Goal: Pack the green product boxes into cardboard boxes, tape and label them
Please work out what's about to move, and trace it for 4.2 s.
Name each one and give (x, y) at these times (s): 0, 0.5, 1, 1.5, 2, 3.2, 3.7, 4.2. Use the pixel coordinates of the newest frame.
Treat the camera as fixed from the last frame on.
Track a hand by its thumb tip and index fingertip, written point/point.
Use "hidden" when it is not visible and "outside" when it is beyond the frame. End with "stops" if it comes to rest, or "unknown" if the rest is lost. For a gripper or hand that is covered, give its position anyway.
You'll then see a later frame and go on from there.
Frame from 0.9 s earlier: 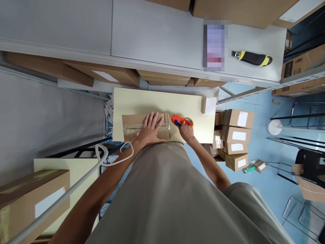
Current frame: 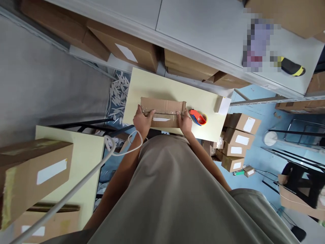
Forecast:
brown cardboard box with white labels: (162, 112) (163, 113) (162, 116) (163, 95) (160, 98) stops
orange and blue tape dispenser: (198, 118) (198, 118) (198, 118) (198, 118) (198, 118) (180, 131) (172, 146) (171, 153)
left hand: (153, 110)/(141, 105) (156, 116)/(143, 109) (143, 111)/(144, 113) (139, 107)/(142, 107) (145, 114)/(145, 113) (174, 139)/(174, 137) (165, 138)/(167, 138) (168, 146)/(167, 145)
right hand: (177, 112)/(183, 108) (173, 118)/(184, 116) (184, 114)/(182, 120) (182, 115)/(180, 115) (187, 122)/(188, 116) (177, 136)/(175, 134) (170, 153)/(170, 149) (171, 159)/(173, 157)

